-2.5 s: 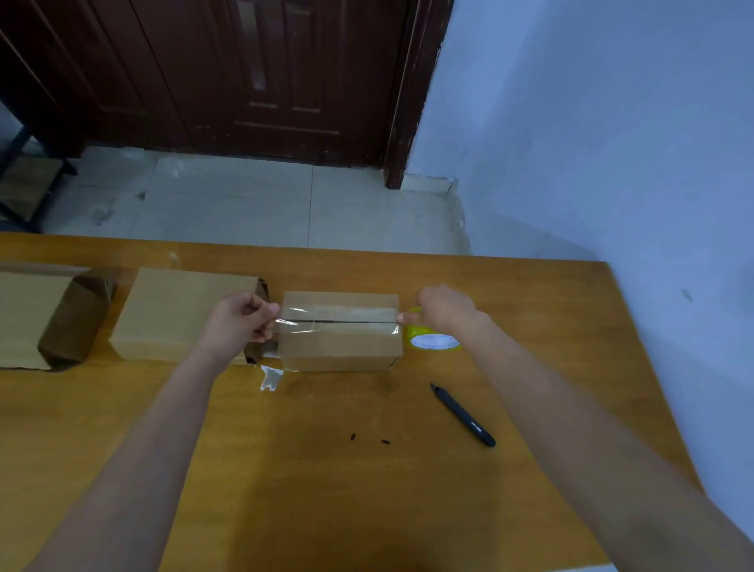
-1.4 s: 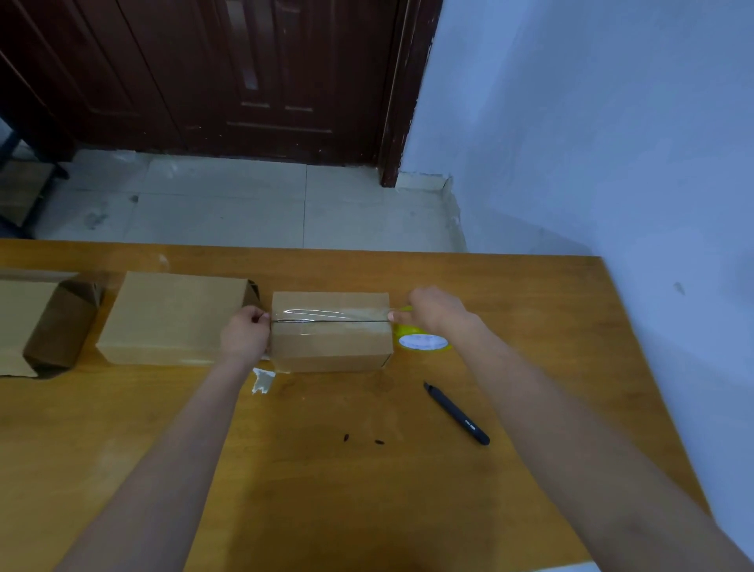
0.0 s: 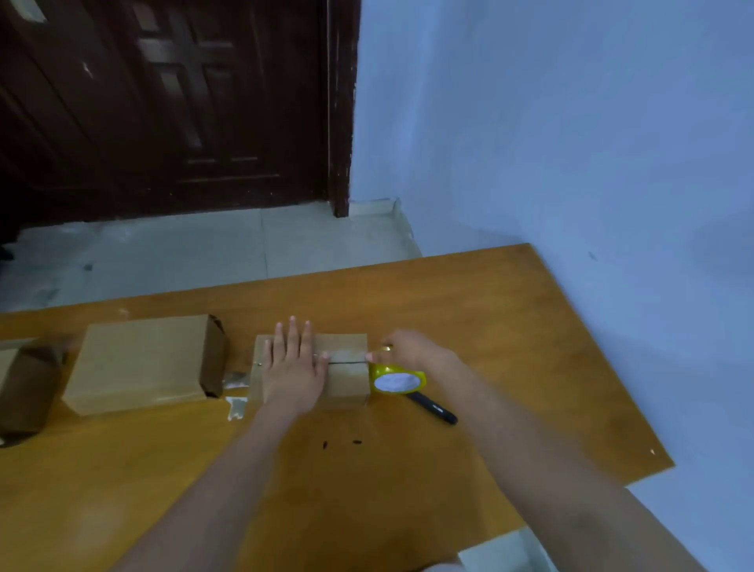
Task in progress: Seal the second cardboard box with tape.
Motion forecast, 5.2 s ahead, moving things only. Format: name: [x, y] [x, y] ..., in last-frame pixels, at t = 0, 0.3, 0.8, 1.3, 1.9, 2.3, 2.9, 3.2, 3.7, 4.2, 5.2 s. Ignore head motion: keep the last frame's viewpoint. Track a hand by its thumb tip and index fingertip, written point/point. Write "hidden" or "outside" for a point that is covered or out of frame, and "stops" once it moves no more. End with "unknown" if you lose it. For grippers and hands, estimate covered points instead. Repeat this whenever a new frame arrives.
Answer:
black pen-shaped cutter: [429, 405] [429, 405] [429, 405] [429, 405] [422, 398] [457, 383] [432, 364] [417, 370] [411, 372] [409, 381] [444, 396]
left hand: [323, 347]/[303, 318] [327, 346]/[313, 323] [352, 348]/[313, 330] [351, 350]/[313, 330] [352, 349]/[308, 337] [353, 355]/[375, 329] [359, 349]/[382, 342] stops
right hand: [365, 355]/[383, 359] [374, 342]/[380, 349] [374, 353]/[378, 350] [370, 363]/[376, 355] [420, 404]/[429, 392] [453, 388]/[456, 389] [437, 365]/[431, 376] [424, 368]/[420, 379] [415, 371]/[422, 386] [414, 381]/[418, 396] [439, 384]/[450, 372]

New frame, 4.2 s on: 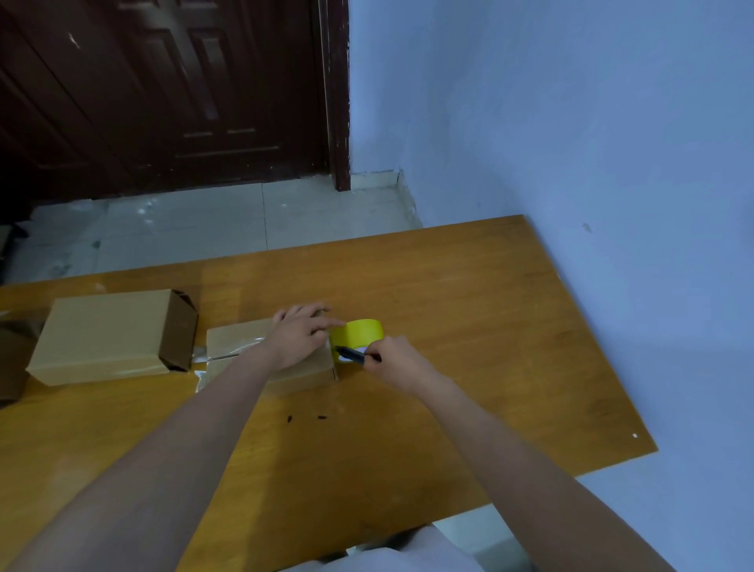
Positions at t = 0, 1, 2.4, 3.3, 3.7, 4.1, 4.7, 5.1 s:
yellow tape roll: [357, 339] [357, 339] [363, 342] [381, 328] [385, 327] [375, 309] [336, 263] [308, 239]
black pen-shaped cutter: [366, 359] [413, 373] [419, 381] stops
left hand: [321, 327]/[344, 320] [321, 325]/[345, 320] [320, 328]/[325, 298] [325, 328]/[331, 337] [330, 334]/[339, 356] [333, 295]/[331, 280] [293, 239]/[297, 244] [275, 231]/[279, 237]
right hand: [373, 359]/[376, 374] [408, 362]/[421, 349] [336, 335]/[333, 327] [356, 317]/[356, 311] [360, 313]/[359, 308] [353, 290]/[356, 283] [311, 233]/[313, 187] [294, 225]/[307, 225]

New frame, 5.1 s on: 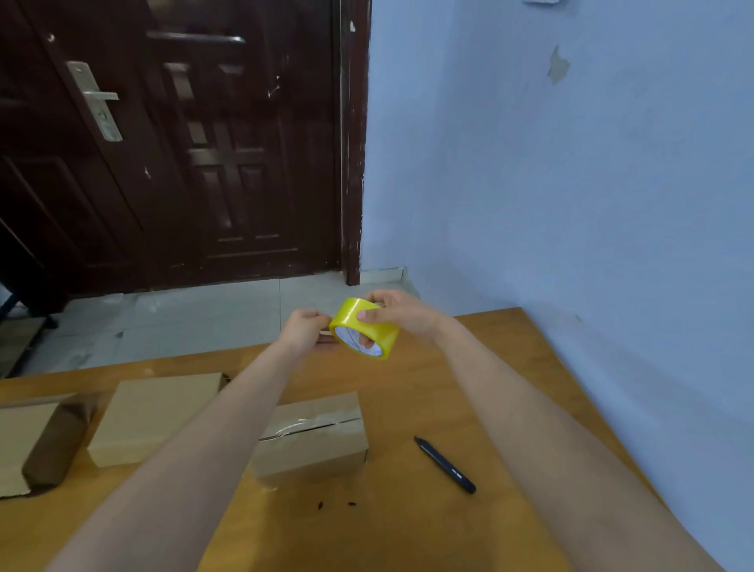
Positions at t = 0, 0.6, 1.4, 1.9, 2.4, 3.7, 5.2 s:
yellow tape roll: [363, 328] [359, 317] [389, 389] [402, 407] [402, 456] [383, 479] [380, 479]
left hand: [327, 322]/[333, 326] [333, 321]/[346, 327] [329, 325]/[332, 328] [336, 315]/[339, 318] [342, 372]/[345, 374] [347, 383]/[351, 386] [350, 390]/[346, 390]
right hand: [353, 317]/[358, 318] [357, 298]/[354, 310] [380, 364]/[383, 389] [387, 378]/[397, 401] [389, 435]/[392, 451] [363, 451]/[364, 469] [360, 452]/[360, 469]

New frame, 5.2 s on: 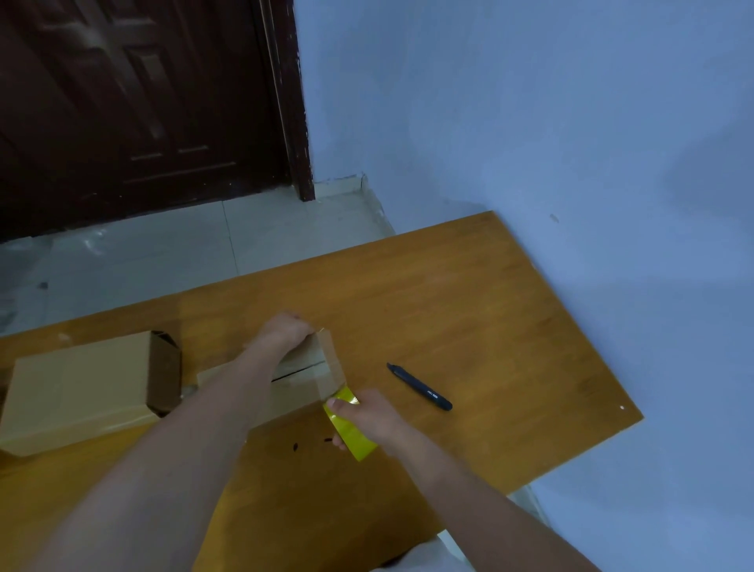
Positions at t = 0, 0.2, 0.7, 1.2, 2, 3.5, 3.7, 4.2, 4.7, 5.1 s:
black pen-shaped cutter: [419, 387] [419, 387] [419, 387] [419, 387] [419, 387] [377, 396] [375, 394] [411, 379] [421, 394] [421, 394]
left hand: [311, 329]/[306, 329] [296, 322]/[294, 317] [326, 363]/[306, 333] [323, 358]/[304, 342] [335, 391]/[306, 327] [360, 414]/[308, 333] [360, 414]/[308, 333] [361, 414]/[308, 333] [361, 410]/[306, 334] [355, 411]/[308, 331]
right hand: [328, 399]/[330, 416] [327, 400]/[330, 417] [326, 406]/[329, 418] [324, 405]/[324, 421] [344, 383]/[351, 402] [374, 391]/[358, 380] [372, 388]/[357, 379] [405, 376]/[402, 374] [346, 392]/[343, 390] [338, 401]/[338, 400]

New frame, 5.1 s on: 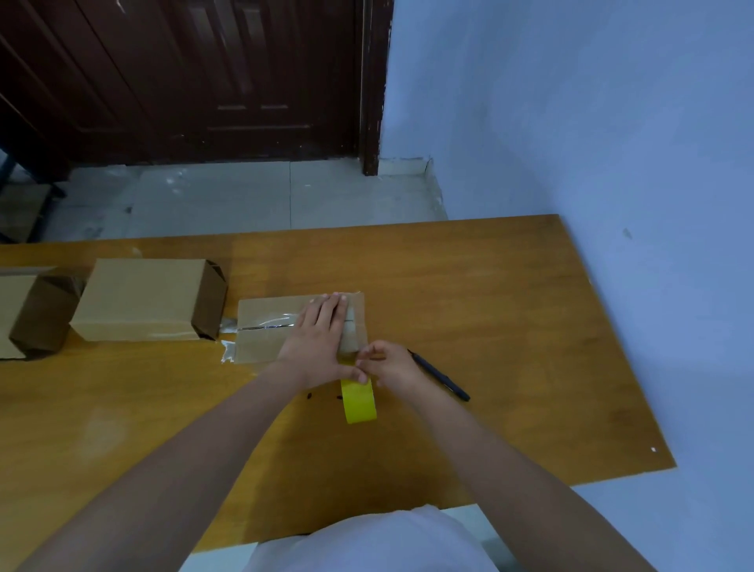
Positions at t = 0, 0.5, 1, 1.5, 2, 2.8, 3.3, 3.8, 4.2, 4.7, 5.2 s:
yellow tape roll: [358, 394] [356, 395] [358, 403] [358, 402] [360, 401] [364, 406] [366, 405] [380, 416] [371, 415] [369, 401] [377, 391]
left hand: [371, 375]/[343, 290] [359, 351]/[339, 297] [356, 357]/[330, 316] [361, 346]/[336, 298] [363, 341]/[339, 293] [366, 344]/[340, 290] [365, 345]/[338, 290] [366, 343]/[338, 291] [365, 345]/[340, 289] [361, 354]/[339, 287] [353, 353]/[336, 289]
right hand: [357, 362]/[357, 361] [351, 352]/[353, 357] [356, 357]/[350, 370] [359, 354]/[354, 367] [356, 362]/[352, 368] [356, 363]/[359, 368] [354, 363]/[357, 368] [358, 381]/[351, 374] [350, 375]/[350, 373] [353, 359]/[354, 368] [353, 364]/[358, 359]

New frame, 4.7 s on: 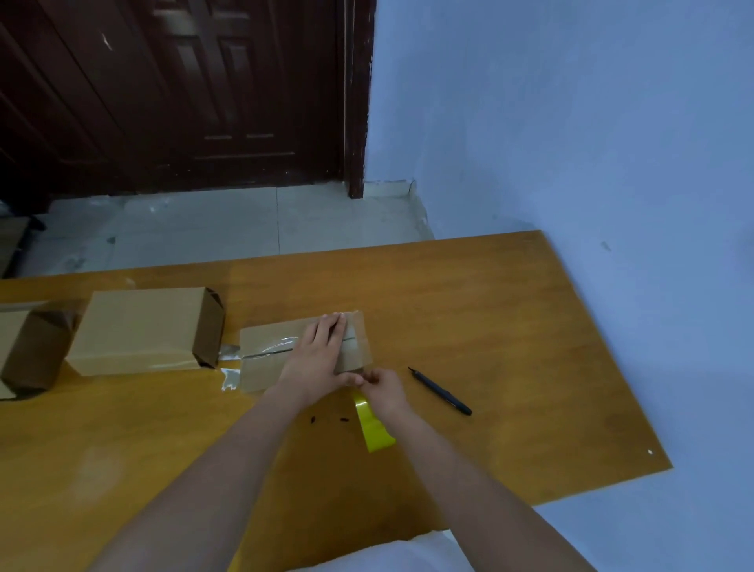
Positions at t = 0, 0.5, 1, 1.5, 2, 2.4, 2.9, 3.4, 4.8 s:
yellow tape roll: [376, 421] [383, 410] [395, 396] [397, 397] [401, 377] [401, 371] [407, 357] stops
left hand: [365, 374]/[340, 309] [357, 373]/[337, 311] [360, 357]/[337, 299] stops
right hand: [356, 379]/[359, 389] [357, 385]/[362, 379] [378, 375]/[388, 367] [380, 376]/[395, 356] [395, 371]/[403, 348] [420, 442]/[390, 401] [425, 424]/[408, 406] [387, 345]/[386, 344] [354, 314]/[358, 311]

